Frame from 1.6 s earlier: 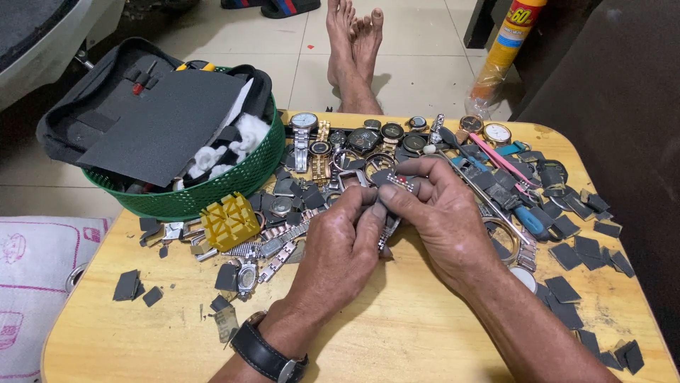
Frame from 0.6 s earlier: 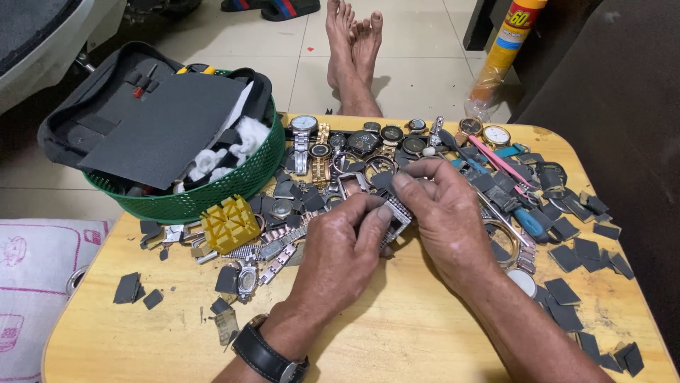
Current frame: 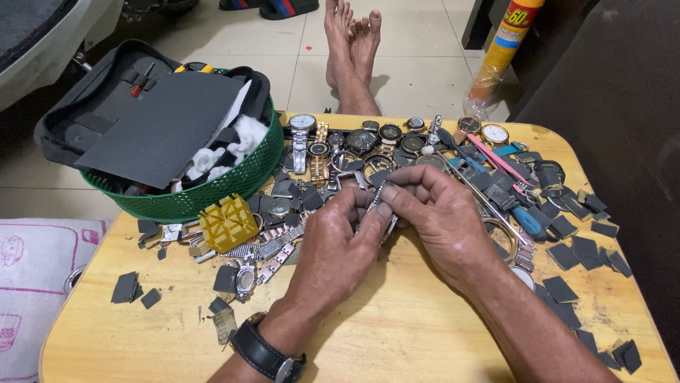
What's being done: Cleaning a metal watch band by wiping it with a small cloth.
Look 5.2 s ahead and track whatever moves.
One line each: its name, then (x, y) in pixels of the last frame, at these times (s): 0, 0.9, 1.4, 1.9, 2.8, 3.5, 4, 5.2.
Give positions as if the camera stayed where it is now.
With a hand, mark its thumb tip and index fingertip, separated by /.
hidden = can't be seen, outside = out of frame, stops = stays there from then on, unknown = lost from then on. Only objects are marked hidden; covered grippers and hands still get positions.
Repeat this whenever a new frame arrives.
silver metal watch band with case: (382, 210) (381, 217) (374, 218) (371, 212) (385, 217) (383, 216) (385, 206) (374, 189)
left hand: (385, 213)/(385, 210) (374, 204)/(381, 217) (367, 199)/(378, 213) (362, 198)/(374, 194) (367, 204)/(382, 217) (365, 207)/(382, 214) (376, 201)/(383, 210) (367, 191)/(377, 199)
right hand: (391, 198)/(389, 181) (393, 192)/(395, 183) (385, 198)/(389, 201) (392, 196)/(394, 202) (402, 185)/(405, 174) (384, 192)/(384, 195) (389, 194)/(390, 200) (381, 184)/(387, 189)

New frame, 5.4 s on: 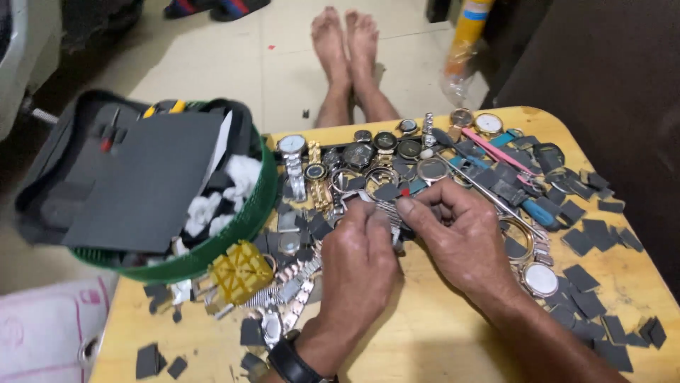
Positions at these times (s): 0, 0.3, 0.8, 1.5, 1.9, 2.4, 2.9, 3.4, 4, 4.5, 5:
silver metal watch band with case: (393, 219) (387, 221) (395, 226) (405, 236) (409, 246) (411, 258) (404, 250) (400, 251) (403, 251) (403, 252) (409, 258)
small dark gray abrasive cloth: (403, 217) (392, 209) (398, 208) (406, 219) (409, 224) (406, 236) (402, 233) (401, 236) (407, 239) (404, 243) (407, 235)
left hand: (382, 219)/(392, 221) (377, 218)/(387, 224) (383, 223)/(388, 233) (385, 228)/(401, 229) (387, 234)/(404, 239) (391, 248)/(402, 253) (385, 238)/(397, 240) (380, 234)/(393, 241) (383, 240)/(403, 247) (386, 245)/(399, 248) (390, 248)/(404, 246)
right hand: (403, 210)/(408, 216) (397, 206)/(396, 202) (403, 216)/(408, 205) (414, 210)/(413, 204) (410, 219)/(415, 202) (405, 227)/(407, 219) (407, 226)/(408, 220) (403, 228)/(413, 213) (406, 232)/(409, 221) (401, 234)/(403, 220) (407, 228)/(411, 217)

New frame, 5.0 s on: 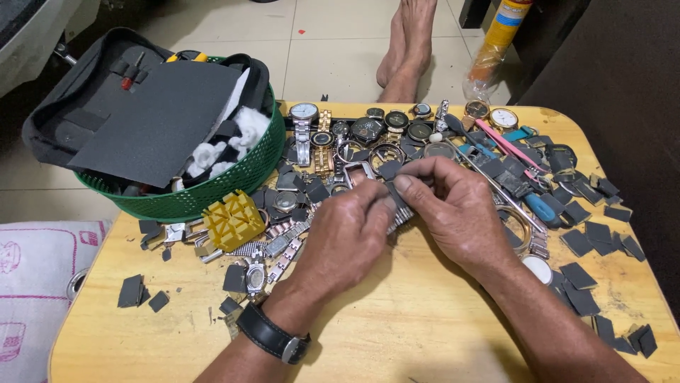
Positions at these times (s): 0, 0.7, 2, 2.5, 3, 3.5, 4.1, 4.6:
silver metal watch band with case: (399, 215) (385, 201) (383, 211) (382, 208) (382, 208) (395, 215) (382, 211) (381, 209)
left hand: (379, 205)/(394, 204) (367, 191)/(384, 197) (365, 192)/(385, 201) (364, 190)/(382, 197) (364, 191)/(382, 199) (374, 198)/(392, 206) (365, 188)/(384, 199) (362, 188)/(378, 197)
right hand: (395, 185)/(397, 174) (395, 187)/(391, 180) (389, 183)/(389, 185) (383, 187)/(389, 186) (384, 188)/(390, 189) (395, 181)/(397, 183) (399, 188)/(401, 185) (395, 181)/(399, 175)

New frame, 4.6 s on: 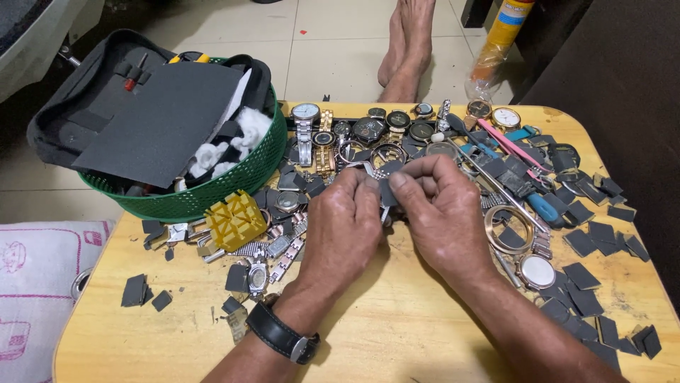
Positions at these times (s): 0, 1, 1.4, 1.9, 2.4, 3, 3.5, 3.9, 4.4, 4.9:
silver metal watch band with case: (384, 207) (384, 205) (386, 199) (386, 200) (379, 203) (380, 196) (382, 205) (382, 183) (392, 199) (392, 205)
small dark gray abrasive cloth: (388, 193) (384, 181) (390, 177) (390, 180) (382, 194) (391, 183) (384, 186) (393, 188) stops
left hand: (364, 186)/(380, 196) (363, 182)/(381, 193) (363, 183)/(383, 195) (364, 183)/(384, 195) (358, 182)/(377, 194) (359, 182)/(380, 195) (367, 181)/(382, 203) (380, 185)/(391, 199) (375, 193)/(390, 205) (380, 195)/(382, 211)
right hand: (397, 179)/(402, 173) (397, 169)/(399, 161) (406, 167)/(407, 165) (408, 170)/(407, 170) (395, 184)/(392, 184) (405, 174)/(398, 168) (392, 178)/(382, 180) (398, 176)/(399, 172) (399, 180)/(401, 176) (395, 181)/(394, 177)

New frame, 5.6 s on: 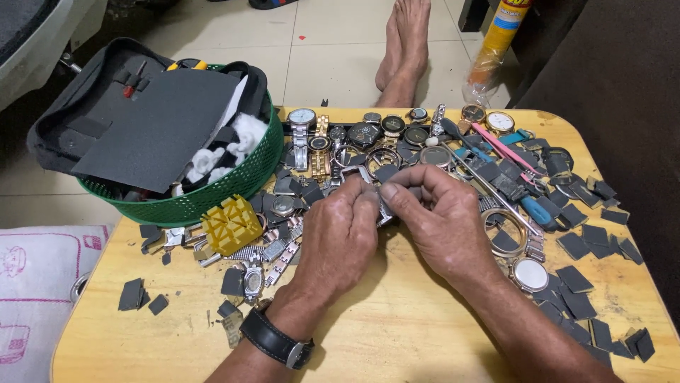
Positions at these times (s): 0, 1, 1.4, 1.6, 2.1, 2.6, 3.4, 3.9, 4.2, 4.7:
left hand: (363, 198)/(381, 212) (372, 196)/(388, 205) (368, 192)/(385, 194) (380, 205)/(393, 211) (377, 204)/(387, 207) (373, 205)/(385, 210) (369, 201)/(385, 208) (372, 199)/(387, 203) (380, 203)/(391, 208) (363, 189)/(375, 184)
right hand: (387, 192)/(391, 185) (383, 186)/(385, 179) (379, 191)/(374, 181) (384, 185)/(377, 181) (396, 182)/(389, 180) (392, 184)/(388, 185) (391, 185)/(391, 186) (396, 181)/(391, 176) (394, 181)/(393, 173) (386, 186)/(391, 174)

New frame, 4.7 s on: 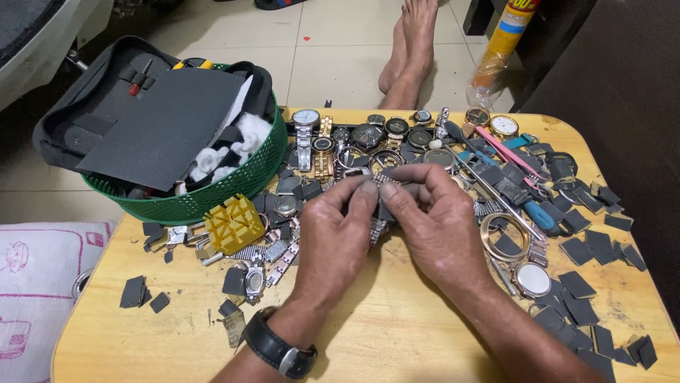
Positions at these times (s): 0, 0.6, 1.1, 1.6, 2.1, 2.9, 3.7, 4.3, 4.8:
silver metal watch band with case: (379, 214) (392, 215) (393, 213) (400, 230) (405, 232) (402, 217) (400, 226) (400, 225) (400, 218)
small dark gray abrasive cloth: (384, 209) (391, 201) (397, 189) (391, 196) (387, 198) (402, 188) (401, 185) (390, 194) (396, 184)
left hand: (366, 191)/(378, 186) (384, 211)/(389, 202) (385, 211)/(390, 209) (390, 218)/(394, 221) (392, 220)/(395, 226) (392, 218)/(392, 222) stops
right hand: (389, 188)/(394, 176) (395, 196)/(407, 164) (405, 189)/(398, 172) (399, 194)/(406, 160) (394, 195)/(389, 180) (408, 186)/(410, 165) (398, 198)/(400, 170) (396, 189)/(402, 163) (403, 180)/(407, 162)

